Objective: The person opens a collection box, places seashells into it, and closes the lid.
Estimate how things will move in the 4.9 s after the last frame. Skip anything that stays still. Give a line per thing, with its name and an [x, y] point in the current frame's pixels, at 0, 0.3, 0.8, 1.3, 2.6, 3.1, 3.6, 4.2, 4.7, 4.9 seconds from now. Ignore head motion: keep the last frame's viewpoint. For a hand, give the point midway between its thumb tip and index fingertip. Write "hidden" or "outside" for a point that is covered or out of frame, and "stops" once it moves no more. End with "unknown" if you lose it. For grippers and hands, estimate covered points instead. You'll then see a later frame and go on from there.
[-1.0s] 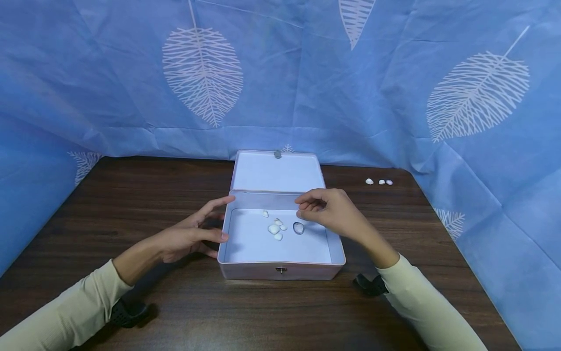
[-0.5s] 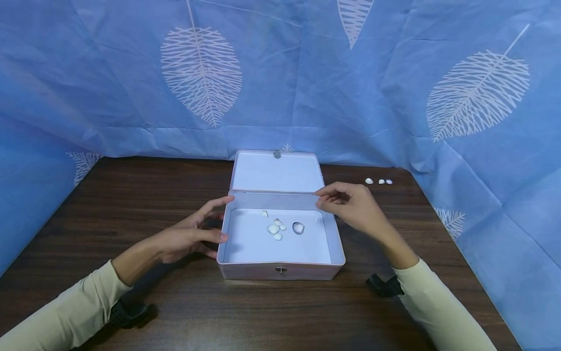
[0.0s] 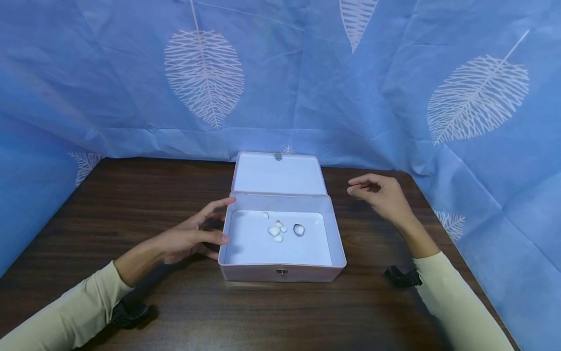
small purple-tinged seashell: [389, 184] [389, 184] [389, 184] [389, 184] [389, 186] [388, 185] [378, 186] [348, 186] [319, 190] [311, 193]
right hand: [355, 187] [369, 182] [391, 179] [400, 186] [396, 186] [395, 186] [383, 187] [353, 187] [325, 192] [317, 195]

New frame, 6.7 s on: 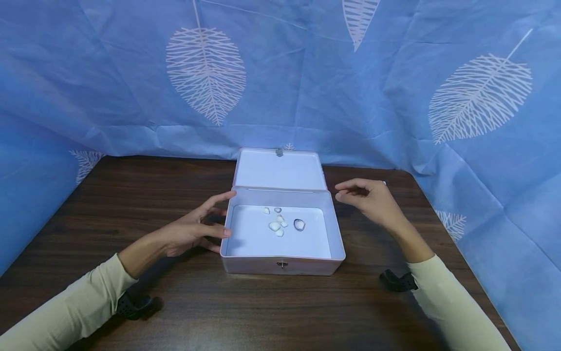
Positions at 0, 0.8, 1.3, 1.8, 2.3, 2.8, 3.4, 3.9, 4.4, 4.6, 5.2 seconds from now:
small white seashell: [384, 182] [384, 182] [384, 182] [384, 182] [383, 184] [383, 184] [381, 184] [376, 183] [359, 182] [353, 183] [327, 181]
right hand: [343, 192] [381, 182] [395, 181] [394, 182] [390, 183] [389, 185] [388, 182] [381, 182] [364, 183] [358, 183] [332, 183]

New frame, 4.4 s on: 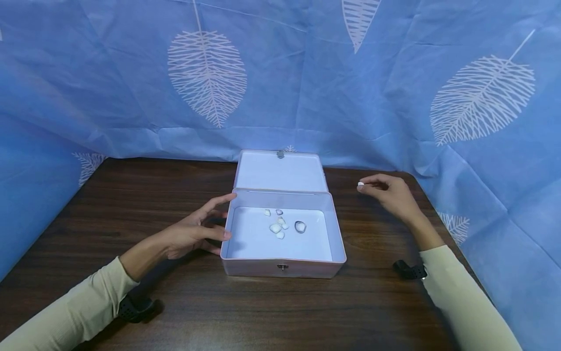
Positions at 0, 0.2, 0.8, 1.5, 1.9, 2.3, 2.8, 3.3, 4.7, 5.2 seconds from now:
small white seashell: [360, 184] [354, 184] [327, 183] [304, 190] [298, 220] stops
right hand: [365, 184] [359, 185] [333, 185] [310, 193] [311, 193] [320, 188] [347, 176] [373, 173] [378, 184] [378, 186]

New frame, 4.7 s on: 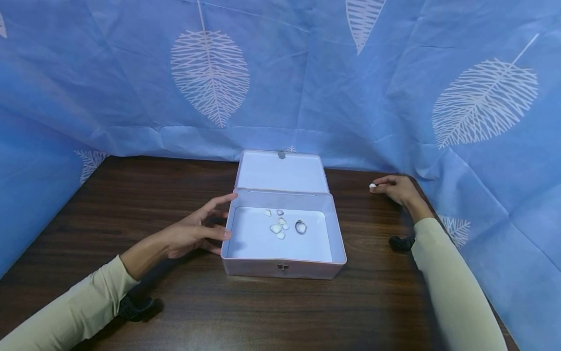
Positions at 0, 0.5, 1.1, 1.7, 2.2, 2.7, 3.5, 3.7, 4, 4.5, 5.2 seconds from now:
larger white seashell: [373, 186] [373, 188] [370, 184] [352, 184] [336, 183] [314, 188] [269, 222] stops
right hand: [380, 185] [380, 188] [377, 184] [358, 184] [342, 185] [321, 189] [314, 194] [321, 193] [333, 192] [347, 188] [343, 183]

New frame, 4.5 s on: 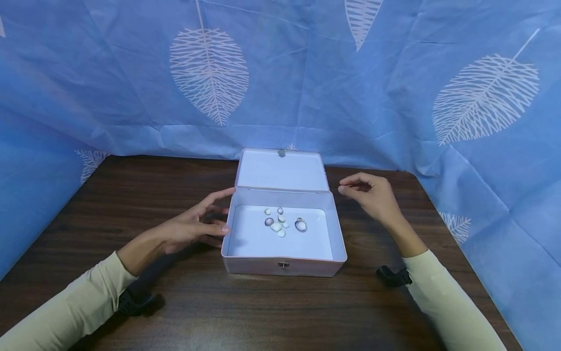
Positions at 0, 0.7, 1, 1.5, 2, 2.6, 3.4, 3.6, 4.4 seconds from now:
pink hinged tin box: [283, 220] [283, 220] [283, 220] [283, 220] [283, 220] [283, 218] [282, 213] [283, 213] [285, 195]
left hand: [239, 208] [233, 179] [237, 170] [242, 167] [247, 167] [246, 159] [244, 145] stops
right hand: [347, 186] [343, 181] [340, 175] [334, 169] [331, 169] [333, 160] [341, 152] [343, 151] [347, 148]

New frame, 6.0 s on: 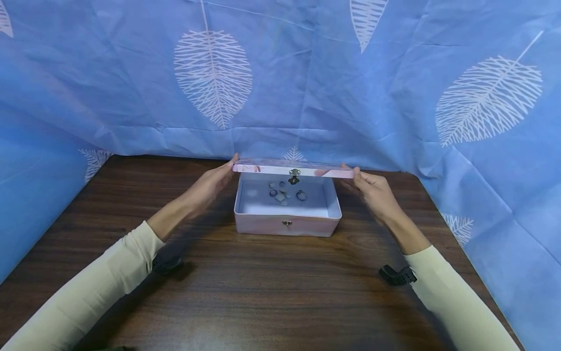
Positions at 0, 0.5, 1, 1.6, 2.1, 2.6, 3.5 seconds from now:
left hand: [242, 158] [242, 168] [243, 173] [244, 181] [245, 185] [260, 193] unknown
right hand: [353, 170] [348, 182] [348, 184] [344, 194] [340, 197] [315, 206] unknown

